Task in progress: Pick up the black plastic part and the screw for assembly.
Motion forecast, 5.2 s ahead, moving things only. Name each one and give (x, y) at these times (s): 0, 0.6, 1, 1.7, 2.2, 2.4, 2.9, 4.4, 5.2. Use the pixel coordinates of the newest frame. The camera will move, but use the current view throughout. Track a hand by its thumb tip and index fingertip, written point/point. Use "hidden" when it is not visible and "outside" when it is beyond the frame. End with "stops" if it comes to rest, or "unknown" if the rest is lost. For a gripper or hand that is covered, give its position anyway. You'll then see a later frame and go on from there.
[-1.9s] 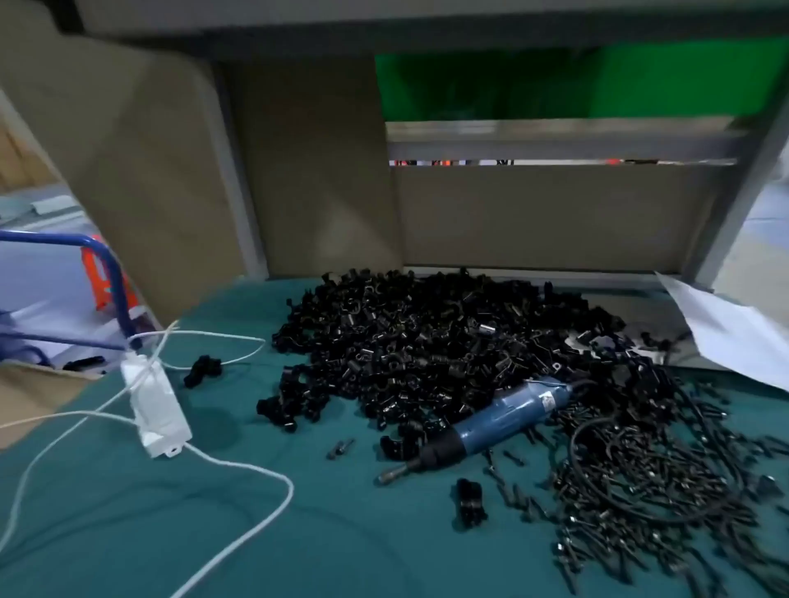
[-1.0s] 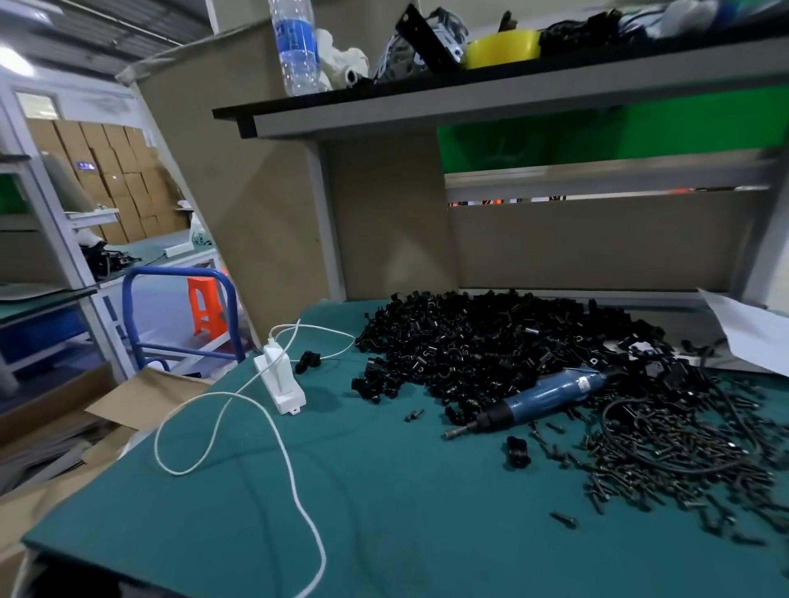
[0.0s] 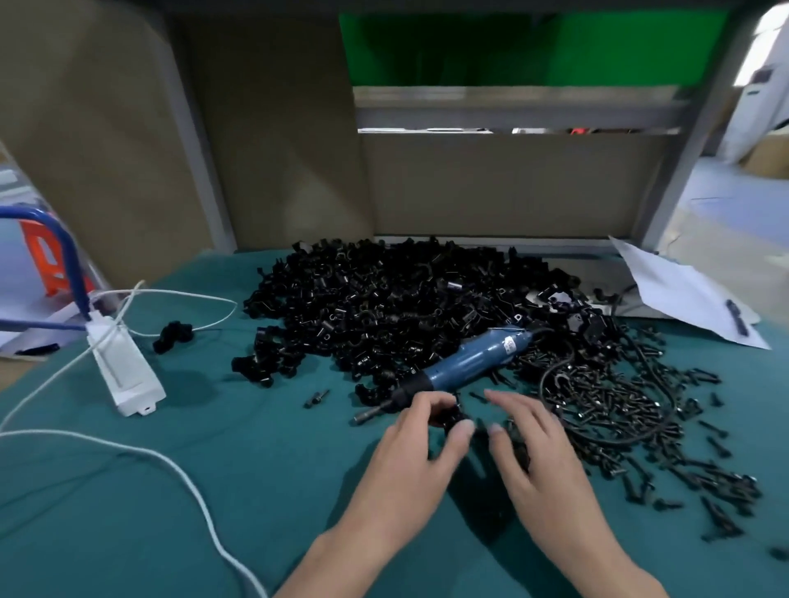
black plastic clamp part: (449, 418) (486, 423) (495, 431) (501, 418) (490, 422) (489, 427) (489, 428) (488, 428) (498, 425)
black plastic clamp piece: (247, 366) (247, 366) (273, 366) (334, 366) (464, 446) (468, 450) (456, 407) (477, 430) (491, 427)
left hand: (469, 421)/(464, 405) (285, 389)/(310, 396) (276, 337)/(262, 323) (353, 362)/(351, 351) (498, 436)/(492, 397) (510, 441)/(498, 392) (464, 409)/(451, 391) (465, 422)/(478, 405) (460, 411)/(467, 398)
right hand: (488, 431)/(474, 397) (470, 433)/(472, 415) (479, 439)/(473, 412) (509, 415)/(495, 395) (502, 416)/(466, 409) (500, 418)/(460, 407) (479, 433)/(474, 386) (502, 425)/(479, 406) (513, 412)/(483, 406)

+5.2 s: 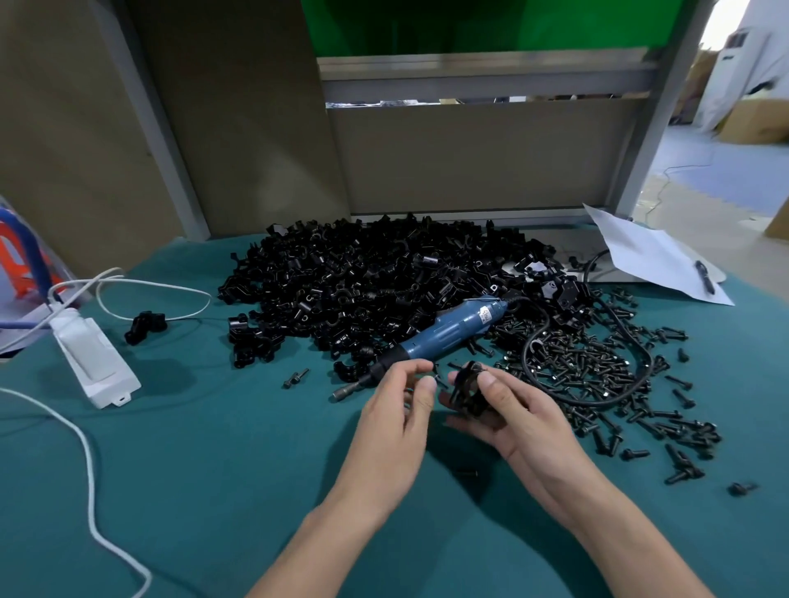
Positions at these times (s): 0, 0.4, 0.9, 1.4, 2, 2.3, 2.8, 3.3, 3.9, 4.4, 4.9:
black plastic clamp part: (471, 390) (490, 383) (510, 383) (497, 385) (473, 401) (473, 410) (474, 412) stops
black plastic clamp piece: (464, 392) (483, 386) (501, 384) (490, 388) (465, 406) (463, 414) (463, 416) (464, 416) stops
dark metal screw: hidden hidden hidden (429, 376) (449, 382) (447, 390) (451, 394) (447, 393) (446, 394) (450, 397) (452, 397)
left hand: (433, 378)/(440, 366) (454, 417)/(457, 398) (453, 409)/(464, 395) (428, 371)/(444, 372) (432, 374)/(450, 372) (439, 377)/(446, 385) (447, 387)/(442, 399) (443, 381)/(446, 410) (439, 386)/(443, 419) (451, 401)/(446, 405) (449, 388)/(448, 419)
right hand: (484, 376)/(456, 373) (504, 368)/(484, 348) (517, 359)/(495, 351) (505, 368)/(488, 353) (465, 399)/(452, 375) (454, 410)/(446, 386) (454, 415)/(447, 394) (453, 416)/(445, 392) (450, 418)/(442, 391) (461, 415)/(447, 389) (454, 418)/(444, 390)

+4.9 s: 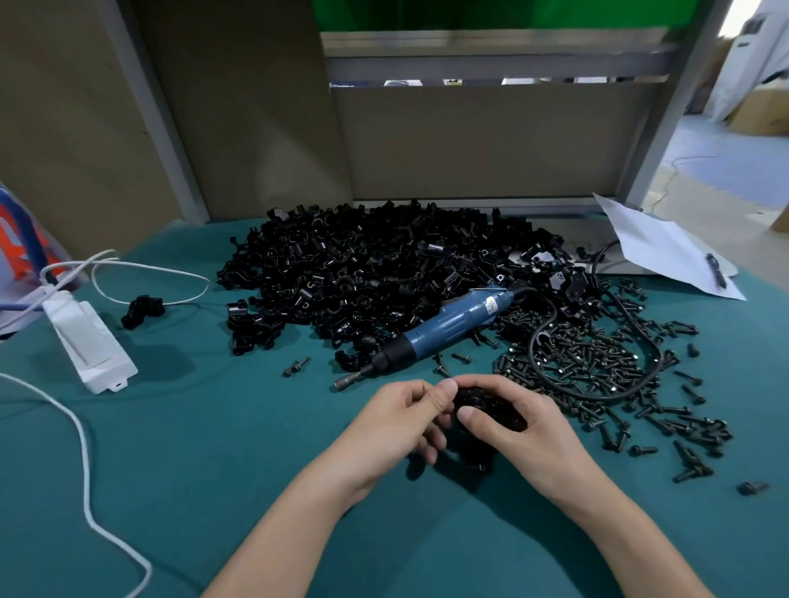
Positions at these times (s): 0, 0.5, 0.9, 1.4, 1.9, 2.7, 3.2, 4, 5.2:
black plastic clamp part: (485, 409) (486, 408) (510, 384) (530, 371) (532, 371) (514, 379) (506, 383) (497, 392) (505, 392)
black plastic clamp piece: (476, 412) (476, 409) (500, 387) (522, 373) (522, 373) (506, 381) (498, 385) (489, 395) (497, 396)
dark metal screw: (457, 390) (455, 391) (490, 358) (522, 344) (524, 343) (503, 354) (494, 360) (483, 368) (490, 368)
dark metal screw: hidden hidden hidden hidden (465, 380) (483, 387) (482, 397) (471, 405) (479, 403)
left hand: (455, 381)/(452, 413) (449, 395)/(446, 400) (439, 383)/(437, 364) (456, 394)/(449, 375) (450, 375)/(471, 380) (468, 383)/(495, 380) (474, 387)/(481, 392) (471, 381)/(465, 409) (492, 403)/(490, 391)
right hand: (459, 411)/(450, 383) (462, 413)/(450, 381) (504, 373)/(491, 348) (541, 354)/(524, 336) (543, 351)/(521, 336) (521, 359)/(502, 342) (507, 367)/(490, 346) (489, 374)/(476, 355) (494, 371)/(483, 353)

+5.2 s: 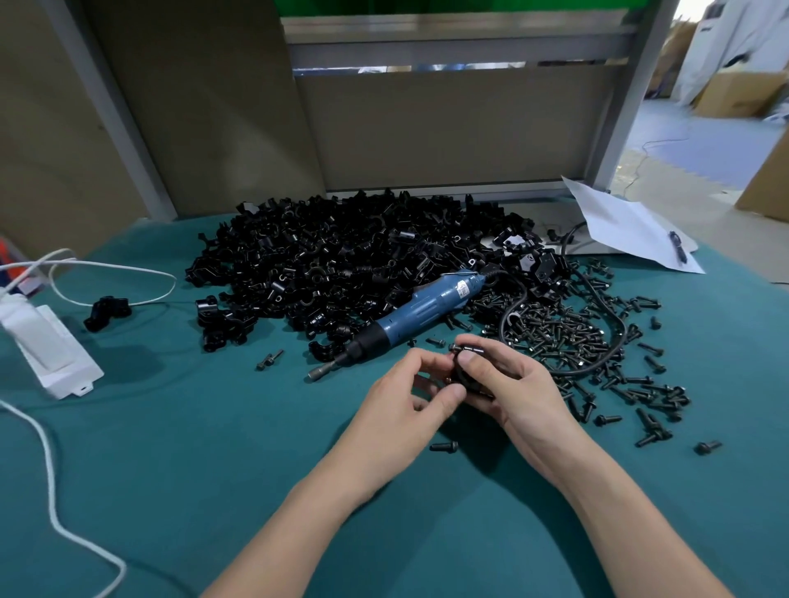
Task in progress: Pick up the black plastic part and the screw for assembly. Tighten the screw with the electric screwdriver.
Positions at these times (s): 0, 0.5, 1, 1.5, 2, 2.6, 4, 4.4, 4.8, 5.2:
blue electric screwdriver: (411, 318) (411, 318) (411, 318) (411, 318) (411, 318) (424, 303) (355, 335) (344, 331) (342, 334) (348, 334)
black plastic clamp part: (473, 371) (474, 370) (470, 372) (473, 369) (486, 379) (526, 342) (506, 354) stops
black plastic clamp piece: (466, 375) (466, 374) (463, 375) (466, 373) (476, 382) (517, 346) (498, 359) stops
dark metal screw: (459, 349) (458, 348) (454, 351) (456, 348) (464, 364) (521, 320) (498, 330) (494, 334) stops
dark metal screw: (449, 383) (449, 382) (450, 385) (453, 388) (461, 397) (503, 350) (486, 372) (479, 369) (477, 366) (484, 369)
left hand: (461, 382)/(458, 371) (458, 385)/(452, 376) (447, 377)/(449, 378) (451, 381)/(450, 399) (463, 398)/(468, 404) (445, 313)/(417, 276) (353, 295)/(356, 308) (344, 293)/(346, 307) (344, 297)/(346, 309) (352, 298)/(350, 310)
right hand: (461, 351)/(452, 334) (454, 351)/(451, 333) (462, 360)/(449, 338) (462, 358)/(452, 335) (468, 372)/(455, 347) (528, 328)/(515, 312) (499, 341)/(491, 318) (496, 343)/(488, 322) (495, 344)/(485, 324) (498, 348)/(484, 329)

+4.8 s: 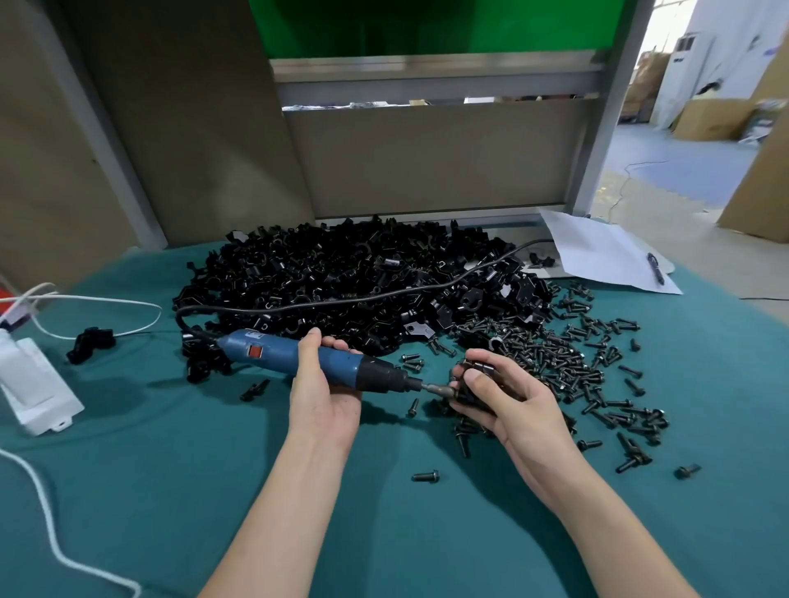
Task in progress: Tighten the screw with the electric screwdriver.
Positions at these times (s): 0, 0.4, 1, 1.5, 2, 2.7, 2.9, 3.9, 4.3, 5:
black plastic clamp part: (481, 385) (483, 385) (482, 388) (481, 388) (479, 385) (469, 385) (469, 387) (463, 403) stops
black plastic clamp piece: (472, 390) (475, 390) (474, 393) (474, 391) (471, 390) (460, 383) (459, 383) (453, 399) stops
dark metal screw: (470, 364) (470, 364) (469, 366) (470, 363) (465, 365) (445, 364) (444, 364) (438, 384) (438, 381) hidden
left hand: (326, 326)/(328, 338) (334, 326)/(332, 339) (339, 326)/(338, 337) (340, 327)/(339, 339) (339, 329)/(336, 342) (321, 327)/(324, 339) (317, 318)/(320, 334) (311, 324)/(314, 336) (310, 325)/(313, 337) (318, 326)/(316, 338)
right hand: (473, 371)/(464, 351) (474, 376)/(463, 356) (476, 375)/(466, 356) (477, 372)/(466, 353) (470, 379)/(462, 355) (443, 388)/(440, 358) (443, 389)/(441, 359) (442, 406)/(435, 375) stops

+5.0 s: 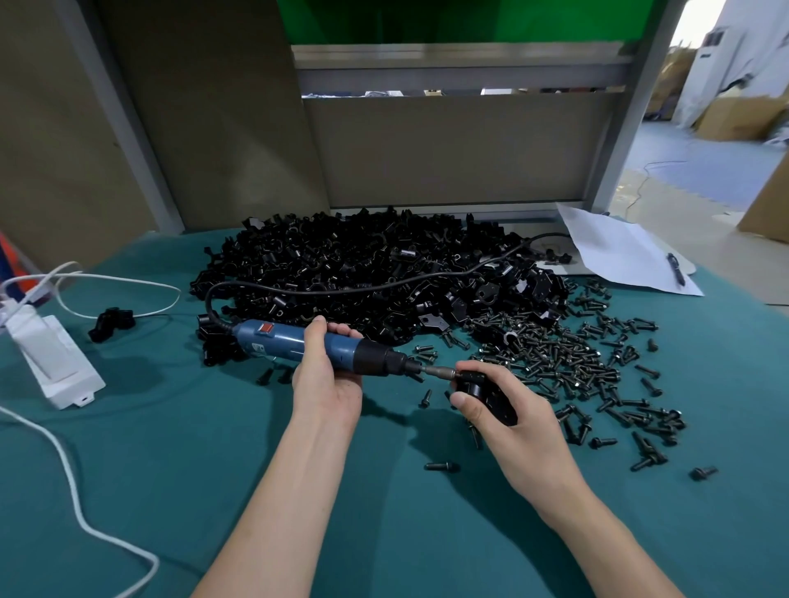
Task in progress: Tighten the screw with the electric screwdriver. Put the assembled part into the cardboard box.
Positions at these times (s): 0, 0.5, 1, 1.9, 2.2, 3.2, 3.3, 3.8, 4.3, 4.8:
black plastic clamp part: (482, 393) (482, 393) (482, 392) (490, 388) (492, 399) outside outside hidden hidden hidden
black plastic clamp piece: (472, 390) (472, 390) (472, 389) (480, 391) (486, 404) outside outside hidden hidden hidden
left hand: (335, 314)/(332, 325) (336, 315)/(335, 326) (337, 315)/(336, 327) (317, 321)/(313, 319) (379, 340)/(349, 310) outside outside (429, 429)/(419, 397) (385, 335)/(379, 320) (406, 301)/(396, 288)
right hand: (459, 397)/(453, 370) (460, 396)/(454, 367) (458, 398)/(453, 368) (484, 375)/(476, 350) (511, 361)/(482, 376) outside outside (521, 414)/(509, 385) (468, 365)/(458, 358) (483, 351)/(474, 326)

